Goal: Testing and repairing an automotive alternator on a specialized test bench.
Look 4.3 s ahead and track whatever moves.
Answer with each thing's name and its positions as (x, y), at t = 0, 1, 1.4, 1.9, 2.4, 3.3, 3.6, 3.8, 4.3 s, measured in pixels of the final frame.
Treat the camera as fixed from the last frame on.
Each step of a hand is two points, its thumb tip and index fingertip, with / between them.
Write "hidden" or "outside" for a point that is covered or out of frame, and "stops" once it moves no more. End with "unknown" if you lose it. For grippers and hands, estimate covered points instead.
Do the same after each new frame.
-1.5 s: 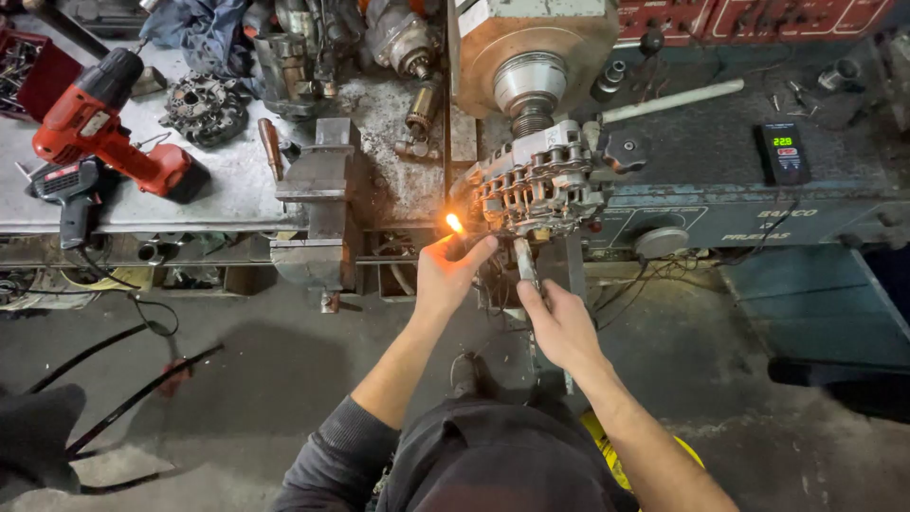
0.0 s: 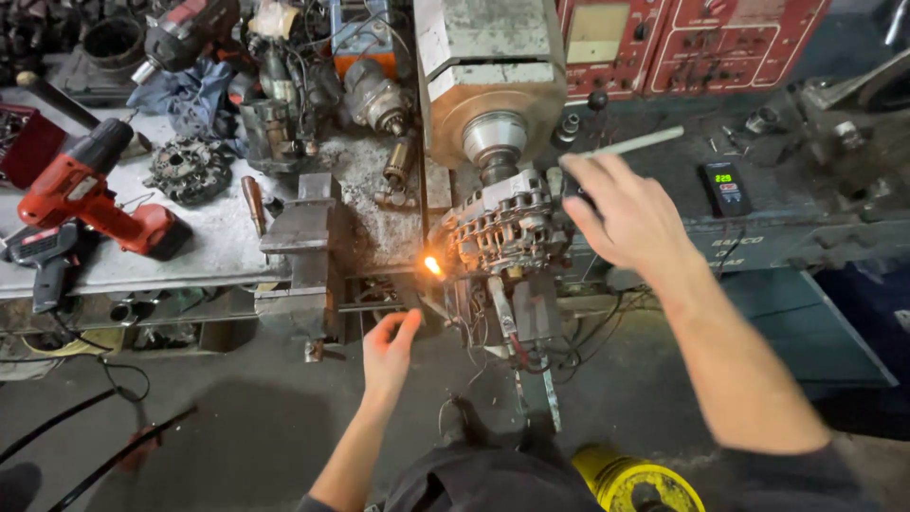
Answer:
black star knob: (577, 185) (661, 225) stops
left hand: (414, 316)/(419, 320) (636, 450)/(626, 444) (559, 315)/(568, 305) (534, 282)/(549, 273) (544, 287)/(559, 273) (537, 301)/(538, 282) (534, 324)/(530, 311) stops
right hand: (569, 203)/(571, 163) (598, 286)/(603, 280) (575, 281)/(575, 284) (578, 281)/(582, 289) (572, 292)/(566, 298) (558, 301)/(557, 314) (567, 303)/(565, 317) (570, 306)/(569, 320) (563, 313)/(560, 325)

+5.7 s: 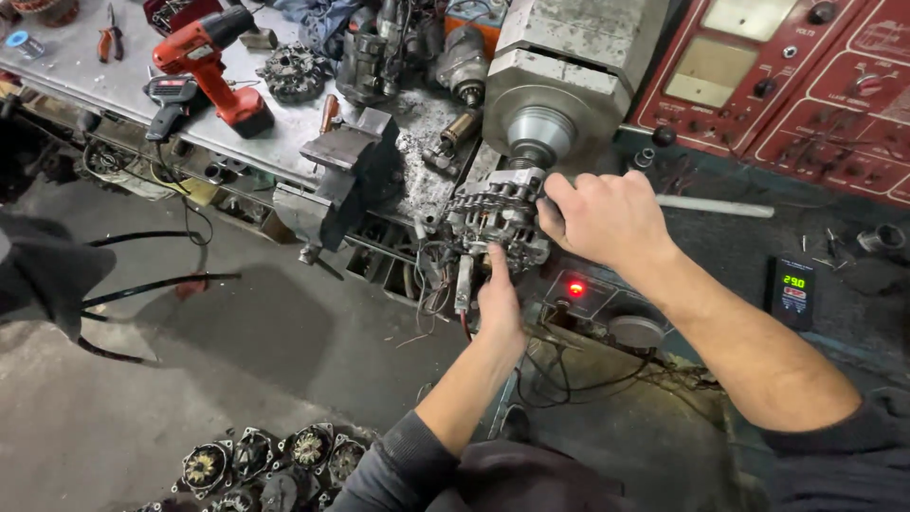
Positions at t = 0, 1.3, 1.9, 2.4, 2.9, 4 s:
black star knob: (557, 213) (564, 206) (561, 203) (561, 205) (565, 206) (527, 229)
left hand: (493, 243)/(533, 251) (468, 318)/(477, 328) (467, 318)/(476, 335) (485, 331)/(482, 336) (478, 330)/(480, 333) (466, 344)/(467, 349)
right hand: (543, 206)/(566, 197) (549, 194)/(568, 193) (545, 194)/(563, 190) (545, 196)/(563, 190) (547, 198)/(565, 189) (561, 314)/(553, 310)

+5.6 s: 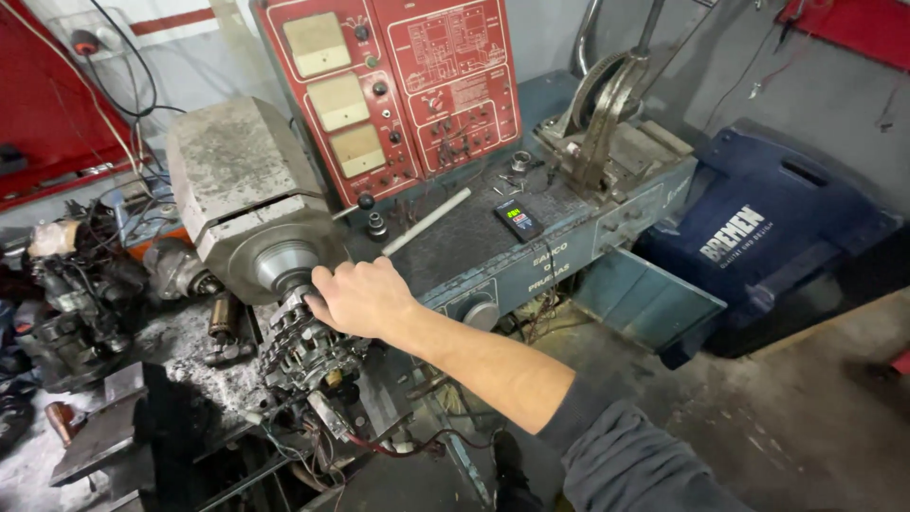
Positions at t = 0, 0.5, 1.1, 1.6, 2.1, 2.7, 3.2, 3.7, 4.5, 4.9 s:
black star knob: (327, 302) (325, 293) (327, 313) (335, 308) (343, 287) stops
right hand: (310, 301)/(334, 286) (309, 292)/(333, 280) (309, 307)/(334, 294) (318, 304)/(342, 292) (411, 384)/(426, 349) (464, 446)/(483, 473) (444, 477)/(464, 493) (405, 480)/(422, 510) (472, 404)/(486, 422) (448, 433)/(451, 432)

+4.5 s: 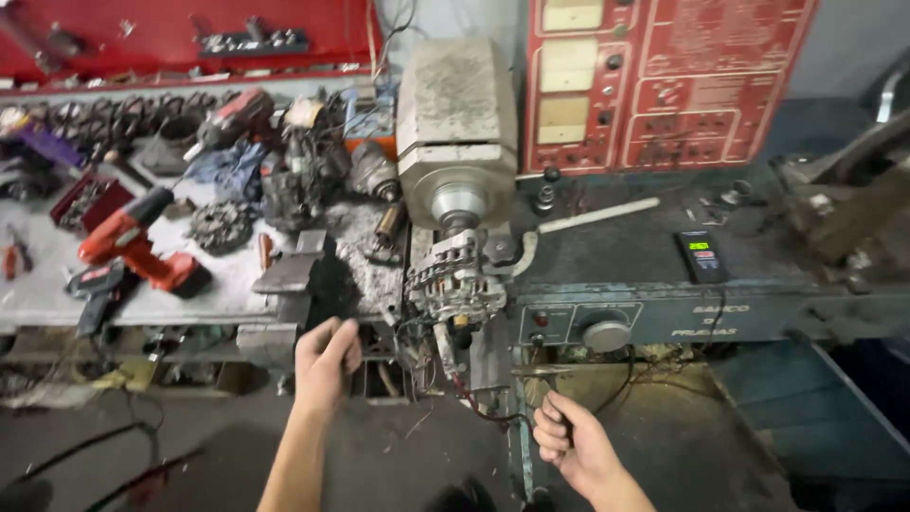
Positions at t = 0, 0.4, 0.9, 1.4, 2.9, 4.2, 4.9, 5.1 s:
test lamp with wires: (390, 317) (390, 317) (390, 317) (390, 317) (390, 317) (394, 301) (397, 330) (368, 311)
metal clamp with red cable: (445, 350) (445, 350) (445, 350) (445, 350) (445, 350) (471, 344) (510, 394) (544, 416)
left hand: (350, 322)/(344, 348) (396, 277)/(398, 256) (434, 221)/(416, 207) (479, 182)/(485, 192) (467, 174)/(481, 195) (413, 334)/(414, 332) (423, 345)/(423, 338) (398, 329)/(380, 294)
right hand: (554, 393)/(560, 417) (519, 406)/(523, 407) (521, 414)/(516, 418) (550, 469)/(537, 479) (531, 461)/(522, 471) (488, 360)/(484, 375) (536, 420)/(517, 427) (569, 446)/(544, 451)

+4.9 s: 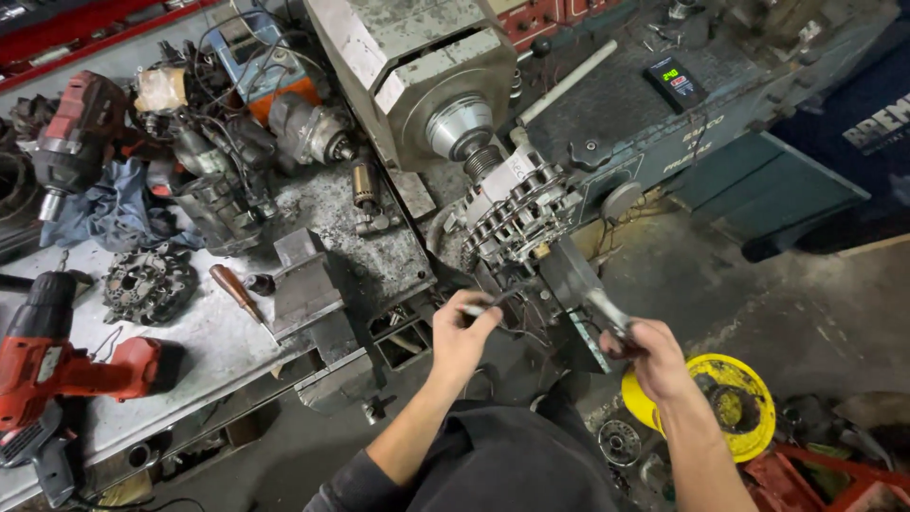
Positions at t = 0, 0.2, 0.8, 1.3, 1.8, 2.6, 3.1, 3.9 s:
test lamp with wires: (475, 309) (458, 309) (469, 304) (477, 301) (480, 295) (653, 314) (683, 183) (620, 92)
metal clamp with red cable: (611, 316) (657, 322) (660, 331) (660, 334) (646, 332) (732, 347) (895, 369) (890, 369)
left hand: (496, 309)/(491, 302) (484, 308)/(445, 281) (534, 316)/(492, 273) (507, 307)/(487, 299) (523, 302)/(504, 323) (675, 321)/(677, 322) (687, 182)/(676, 178) (633, 163)/(611, 121)
right hand: (638, 326)/(613, 340) (682, 335)/(650, 349) (670, 346)/(644, 358) (667, 348)/(639, 357) (654, 345)/(630, 356) (740, 362)/(713, 360) outside/(871, 369) outside/(875, 375)

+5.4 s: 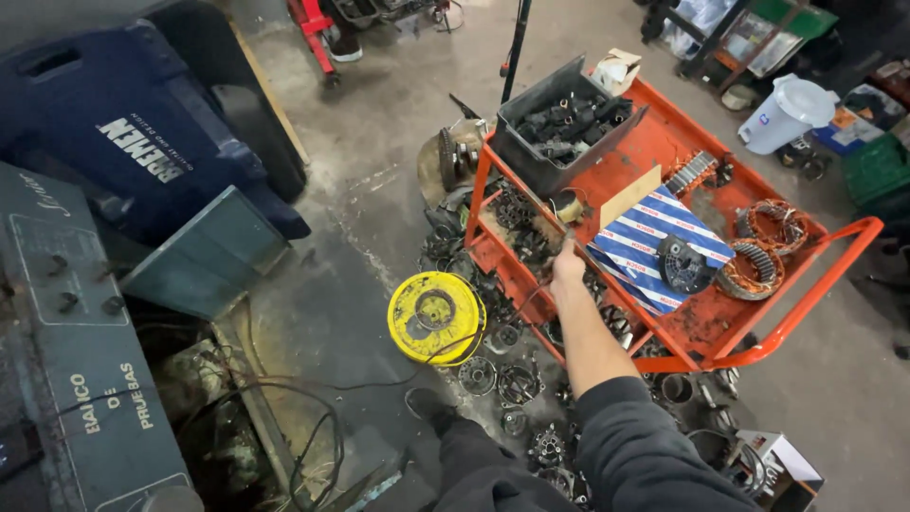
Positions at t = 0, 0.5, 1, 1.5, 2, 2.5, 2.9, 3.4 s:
right hand: (570, 236)/(557, 248) (571, 222)/(563, 228) (535, 281)/(529, 301) outside/(319, 501) outside outside outside outside

